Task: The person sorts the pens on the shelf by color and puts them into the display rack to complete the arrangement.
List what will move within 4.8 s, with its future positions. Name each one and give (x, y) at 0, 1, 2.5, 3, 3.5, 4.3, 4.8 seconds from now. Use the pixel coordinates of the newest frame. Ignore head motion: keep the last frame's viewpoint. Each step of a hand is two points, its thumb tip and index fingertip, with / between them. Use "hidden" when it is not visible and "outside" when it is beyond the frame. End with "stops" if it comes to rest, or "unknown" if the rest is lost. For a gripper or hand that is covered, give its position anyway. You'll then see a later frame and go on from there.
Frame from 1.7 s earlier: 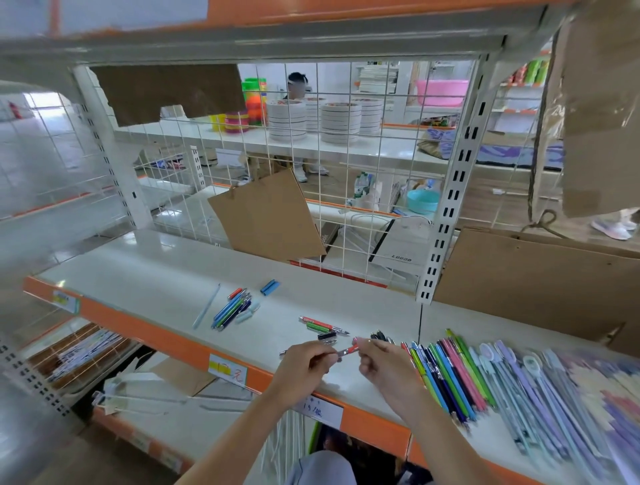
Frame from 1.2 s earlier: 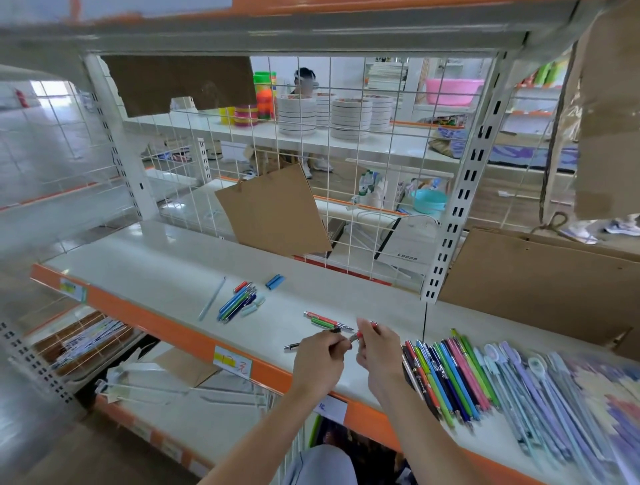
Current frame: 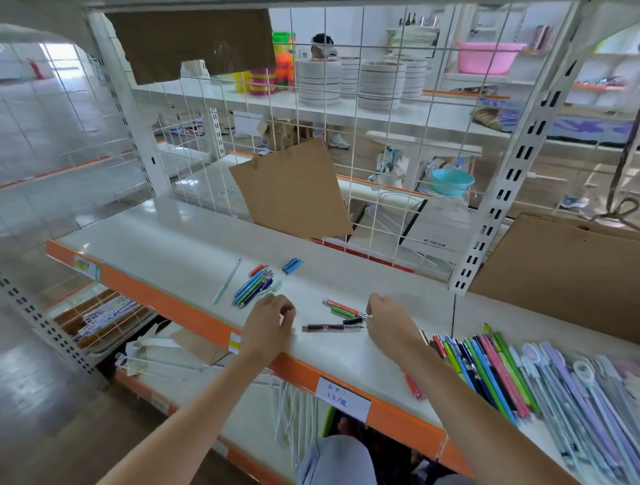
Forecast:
red pen: (345, 308) (342, 311) hidden hidden (403, 361) (393, 372) (393, 372)
red pen: (257, 270) (308, 280) (372, 338) (363, 328) (365, 336) (369, 331) (363, 331)
left hand: (290, 307)/(291, 311) (307, 280)/(308, 282) (357, 328)/(356, 321) (358, 324)/(357, 331) (360, 330)/(363, 337) (362, 327)/(363, 349) (360, 329)/(362, 346)
right hand: (376, 314)/(371, 306) (349, 306)/(349, 306) (390, 333)/(381, 328) (392, 325)/(386, 332) (400, 330)/(395, 333) (389, 323)/(380, 328) (373, 321)/(369, 332)

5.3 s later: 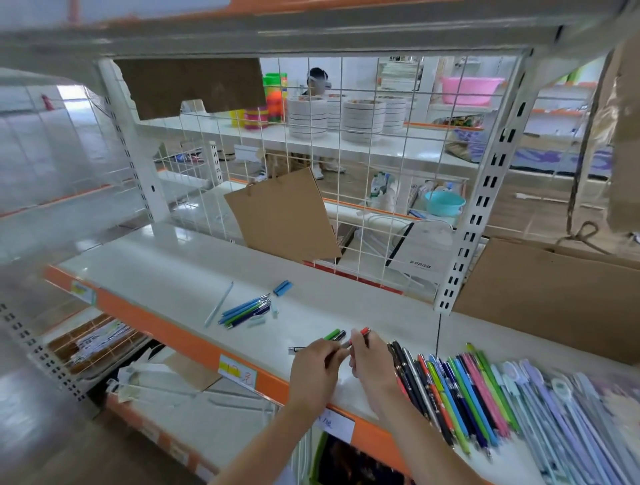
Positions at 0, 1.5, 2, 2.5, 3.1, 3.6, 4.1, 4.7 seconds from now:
red pen: (348, 343) (382, 399) stops
green pen: (245, 314) (251, 310) (294, 315) (296, 324) (327, 345) (324, 345) (329, 344) (335, 331)
green pen cap: (332, 335) (332, 335) (332, 335) (322, 337) (358, 336) (361, 334) (355, 337) (354, 314)
left hand: (347, 342)/(348, 350) (248, 313)/(241, 307) (283, 322)/(286, 323) (288, 326)/(291, 334) (320, 343)/(321, 345) (314, 341)/(314, 350) (321, 344)/(323, 346) (331, 333)/(336, 339)
right hand: (352, 332)/(348, 347) (337, 348)/(333, 340) (340, 342)/(334, 338) (326, 326)/(326, 322) (358, 335)/(351, 331) (357, 336)/(350, 335) (339, 339)/(340, 344) (338, 314)/(349, 326)

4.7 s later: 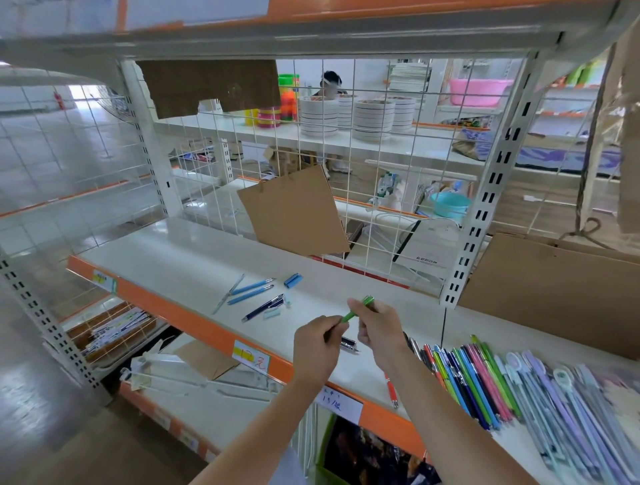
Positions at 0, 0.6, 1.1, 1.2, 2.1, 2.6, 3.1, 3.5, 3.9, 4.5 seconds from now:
green pen: (345, 319) (347, 323) (342, 323) (339, 321) (336, 331) (337, 330) (336, 330) (330, 326) (344, 324) (372, 347)
green pen cap: (363, 303) (365, 308) (353, 312) (352, 313) (359, 317) (366, 317) (362, 320) (367, 312) (359, 314) (377, 316)
black pen: (347, 349) (347, 349) (347, 349) (347, 349) (347, 349) (347, 349) (347, 349) (347, 349) (347, 349) (334, 342)
left hand: (341, 321)/(346, 327) (344, 326)/(350, 330) (338, 325)/(342, 339) (341, 322)/(341, 337) (335, 332)/(347, 342) (332, 329)/(338, 343) (332, 327)/(338, 339) (328, 325)/(335, 328) (334, 325)/(341, 343) (322, 332)/(320, 331)
right hand: (348, 303)/(359, 314) (353, 309)/(356, 321) (348, 318)/(340, 319) (344, 318)/(336, 323) (341, 324)/(342, 327) (345, 320)/(343, 319) (342, 323)/(346, 334) (372, 298)/(359, 304) (355, 307)/(344, 313) (365, 312)/(372, 322)

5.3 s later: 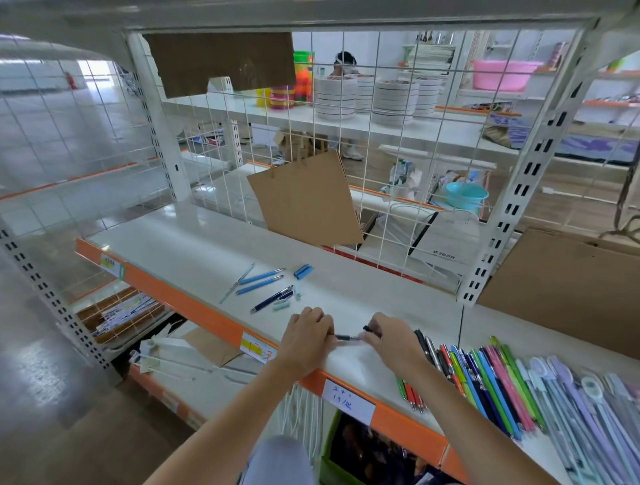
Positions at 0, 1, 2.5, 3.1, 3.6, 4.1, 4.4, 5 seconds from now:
black pen: (340, 338) (352, 323) hidden (393, 384) stops
blue pen: (260, 277) (260, 277) (262, 275) (323, 307) hidden hidden hidden (350, 341)
blue pen: (259, 285) (259, 285) (269, 276) (325, 313) hidden hidden hidden hidden
blue pen cap: (304, 273) (304, 273) (300, 268) (349, 305) (365, 322) (357, 334) (371, 322) (381, 335)
blue pen cap: (301, 270) (301, 270) (297, 267) (347, 305) (366, 311) stops
dark purple pen: (271, 299) (271, 299) (271, 299) (327, 320) (342, 321) (333, 329) (327, 326) (327, 326)
dark purple pen cap: (286, 295) (286, 295) (286, 295) (332, 323) (334, 329) (336, 335) stops
thin pale blue pen: (237, 283) (237, 283) hidden (312, 293) (320, 314) (333, 306) (315, 329) (315, 329)
pale mint pen cap: (281, 306) (281, 306) (281, 306) (343, 315) (352, 321) hidden hidden hidden
left hand: (333, 326)/(330, 324) (343, 324)/(340, 328) (267, 278)/(267, 274) (315, 307)/(318, 303) (340, 322)/(340, 308) (325, 319)/(323, 312) (321, 313)/(315, 311) (341, 337)/(345, 345)
right hand: (360, 329)/(369, 332) (370, 311)/(368, 328) (302, 274)/(303, 269) (353, 304)/(343, 303) (371, 324)/(369, 319) (362, 335)/(356, 322) (366, 331)/(363, 329) (385, 335)/(369, 329)

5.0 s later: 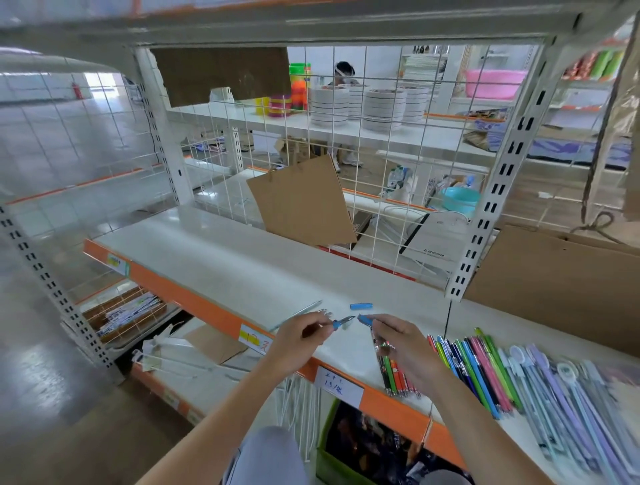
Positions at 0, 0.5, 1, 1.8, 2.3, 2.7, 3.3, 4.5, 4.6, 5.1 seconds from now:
blue pen: (337, 324) (345, 329) (342, 329) (351, 329) (349, 326) (351, 332) (363, 326) (371, 359) stops
blue pen: hidden hidden hidden hidden (298, 325) (298, 325) (311, 312) (312, 300) (327, 303) (355, 314)
blue pen cap: (366, 320) (375, 313) (381, 319) (382, 314) (369, 311) (371, 323) (369, 299) hidden hidden hidden
blue pen cap: (361, 306) (361, 306) (361, 306) (361, 306) (361, 306) (361, 306) (361, 306) (371, 321) (375, 314) (383, 314)
left hand: (332, 325)/(335, 332) (339, 316)/(351, 338) (344, 328)/(338, 327) (344, 329)/(345, 334) (343, 322)/(352, 337) (346, 338)/(346, 340) (307, 303)/(305, 306) (316, 300)/(318, 302) (329, 302)/(331, 306) (354, 313)/(354, 325)
right hand: (372, 323)/(358, 318) (357, 319)/(352, 322) (358, 306)/(372, 335) (384, 295)/(366, 311) (364, 307)/(351, 314) (357, 315)/(359, 331) (360, 300)/(370, 310) (366, 324)/(362, 323) (376, 316)/(367, 313) (360, 304)/(357, 314)

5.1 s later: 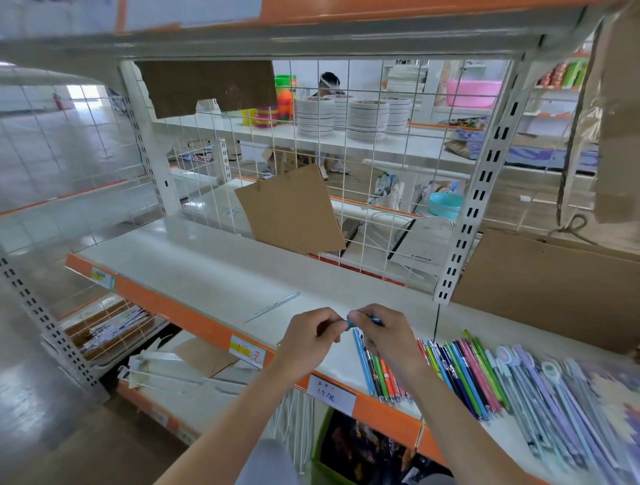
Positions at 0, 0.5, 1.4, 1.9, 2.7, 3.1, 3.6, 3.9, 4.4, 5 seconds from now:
blue pen: (345, 321) (340, 319) (344, 323) (335, 335) (352, 364) (352, 364) (352, 364) (352, 364) (352, 364) hidden
blue pen cap: (373, 320) (364, 317) (361, 310) (346, 316) hidden hidden hidden hidden hidden hidden
dark purple pen: (295, 320) (295, 320) (295, 320) (295, 320) (282, 305) (280, 301) (319, 338) (326, 344) (311, 341) (305, 336)
dark purple pen cap: (319, 333) (319, 333) (319, 333) (319, 333) (321, 334) (353, 314) (369, 322) (364, 322) (348, 318) (341, 317)
left hand: (345, 320)/(344, 332) (339, 319)/(338, 325) (340, 327)/(333, 342) (339, 342)/(330, 355) (289, 316)/(281, 313) (281, 311)/(277, 315) (328, 337)/(328, 346) (331, 339)/(332, 347) (321, 329)/(323, 336) (317, 333)/(322, 339)
right hand: (350, 311)/(348, 321) (370, 306)/(359, 315) (349, 302)/(356, 319) (338, 322)/(343, 332) (320, 326)/(316, 320) (350, 318)/(342, 306) (364, 319)/(363, 317) (361, 320)/(360, 318) (338, 314)/(342, 323) (334, 316)/(328, 324)

